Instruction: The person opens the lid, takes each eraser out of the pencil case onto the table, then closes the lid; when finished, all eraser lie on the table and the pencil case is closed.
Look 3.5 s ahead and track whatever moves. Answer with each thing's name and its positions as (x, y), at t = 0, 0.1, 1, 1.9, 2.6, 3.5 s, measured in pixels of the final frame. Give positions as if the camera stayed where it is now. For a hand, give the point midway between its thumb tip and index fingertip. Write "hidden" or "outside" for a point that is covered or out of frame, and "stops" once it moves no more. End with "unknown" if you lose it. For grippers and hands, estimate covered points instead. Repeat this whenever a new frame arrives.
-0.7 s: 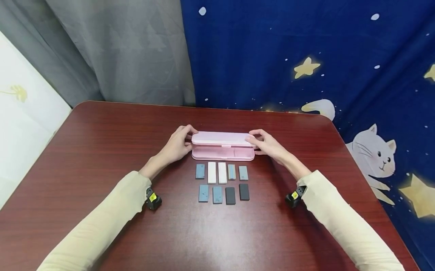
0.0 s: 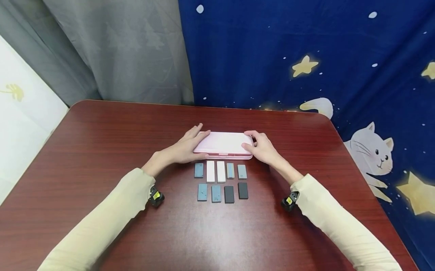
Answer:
right hand: (240, 139) (239, 139) (222, 141) (222, 141) unknown

